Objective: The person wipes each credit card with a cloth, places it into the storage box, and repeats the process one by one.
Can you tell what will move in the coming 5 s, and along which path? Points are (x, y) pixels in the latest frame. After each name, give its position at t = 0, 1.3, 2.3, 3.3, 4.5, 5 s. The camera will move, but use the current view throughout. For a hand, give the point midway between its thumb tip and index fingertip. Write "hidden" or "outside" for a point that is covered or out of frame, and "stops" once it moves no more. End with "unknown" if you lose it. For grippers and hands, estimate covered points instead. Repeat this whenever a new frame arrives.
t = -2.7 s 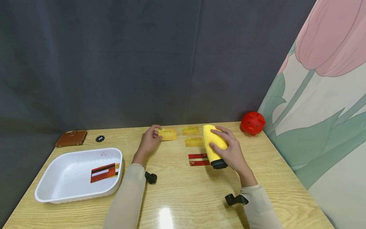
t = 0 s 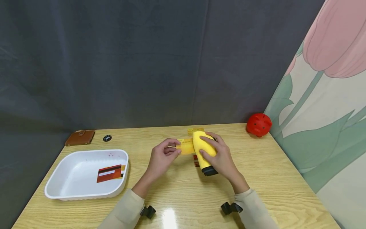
yellow and black handheld scanner: (205, 153) (214, 148) (213, 149) (197, 158) (217, 147) (218, 146)
yellow credit card: (186, 146) (179, 142) (179, 141) (181, 145) (167, 143) (113, 151)
left hand: (185, 148) (175, 141) (175, 141) (185, 146) (161, 142) (107, 151)
right hand: (204, 145) (213, 140) (213, 141) (195, 151) (218, 139) (218, 138)

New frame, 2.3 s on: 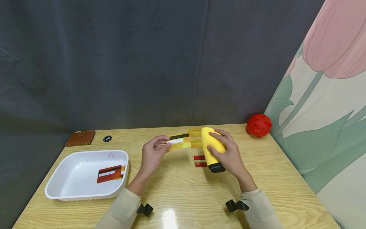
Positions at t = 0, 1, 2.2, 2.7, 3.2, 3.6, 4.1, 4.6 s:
yellow and black handheld scanner: (213, 149) (197, 159) (217, 148) stops
yellow credit card: (179, 141) (181, 145) (167, 143) (113, 151) (110, 164) (116, 162) (116, 166) (116, 165)
left hand: (175, 141) (185, 147) (161, 143) (108, 151) (107, 162) (112, 161) (111, 163) (109, 162)
right hand: (213, 141) (195, 151) (218, 139) stops

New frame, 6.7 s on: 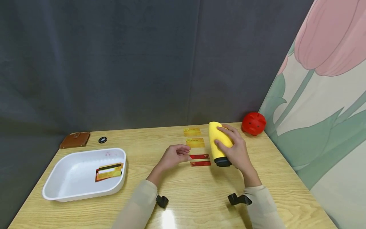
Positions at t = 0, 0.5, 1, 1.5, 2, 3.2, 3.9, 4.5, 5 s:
yellow and black handheld scanner: (220, 144) (236, 141) (237, 141) (236, 141) (236, 142) (210, 147) (190, 158) (192, 157) (206, 150)
red credit card: (200, 160) (200, 160) (200, 160) (200, 161) (196, 157) (177, 143) (175, 146) (177, 147) (181, 146)
left hand: (194, 154) (196, 158) (198, 159) (198, 161) (194, 154) (174, 144) (179, 146) stops
right hand: (221, 135) (237, 131) (238, 131) (237, 132) (237, 132) (210, 139) (189, 151) (191, 149) (205, 142)

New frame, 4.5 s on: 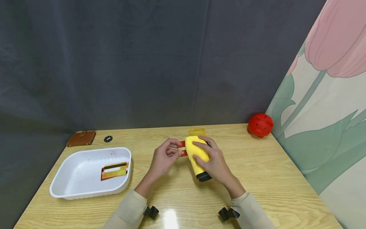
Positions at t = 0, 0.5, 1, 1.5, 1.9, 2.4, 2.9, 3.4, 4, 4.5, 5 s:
yellow and black handheld scanner: (198, 158) (212, 152) (214, 149) (215, 149) (214, 150) (214, 150) (214, 150) (212, 151) (198, 159) (195, 161) (209, 153)
red credit card: (182, 148) (186, 147) (185, 145) (182, 146) (182, 146) (181, 143) (181, 141) (184, 143) (183, 146) (181, 147) (190, 148)
left hand: (186, 149) (183, 148) (181, 147) (179, 144) (178, 144) (175, 142) (175, 142) (180, 144) (185, 147) (186, 148) (187, 150)
right hand: (197, 150) (211, 144) (214, 142) (215, 141) (214, 142) (215, 142) (214, 142) (211, 143) (198, 151) (194, 153) (209, 145)

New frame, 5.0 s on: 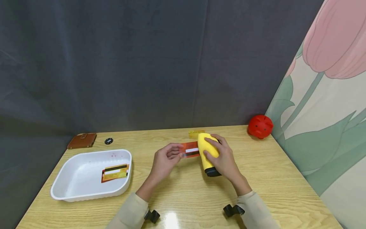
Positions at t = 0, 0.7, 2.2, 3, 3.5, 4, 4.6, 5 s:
yellow and black handheld scanner: (209, 154) (217, 150) (218, 150) (217, 151) (217, 151) (218, 150) (220, 149) (222, 148)
red credit card: (190, 149) (169, 136) (112, 164) (117, 168) (117, 167) (116, 171) stops
left hand: (187, 151) (163, 139) (107, 161) (114, 165) (112, 164) (113, 164) (161, 151) (188, 150)
right hand: (209, 146) (217, 142) (218, 141) (217, 142) (217, 142) (218, 142) (221, 140) (223, 139)

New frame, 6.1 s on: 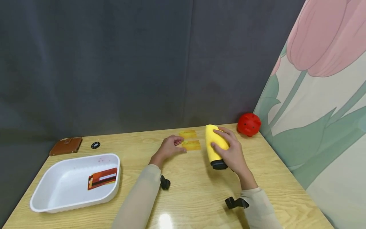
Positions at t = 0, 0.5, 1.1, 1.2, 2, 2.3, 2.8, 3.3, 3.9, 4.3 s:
yellow and black handheld scanner: (216, 147) (215, 147) (215, 147) (216, 147) (215, 147) (214, 147) (212, 149) (203, 153) (189, 162) (181, 168)
yellow credit card: (192, 145) (191, 145) (191, 147) (190, 146) (182, 146) (171, 151) (167, 153) (167, 152) (171, 153) (164, 155)
left hand: (190, 145) (190, 146) (189, 147) (189, 147) (180, 146) (170, 153) (166, 155) (165, 154) (170, 155) (171, 155)
right hand: (217, 138) (216, 138) (216, 138) (216, 138) (216, 138) (214, 138) (212, 140) (202, 144) (187, 154) (180, 161)

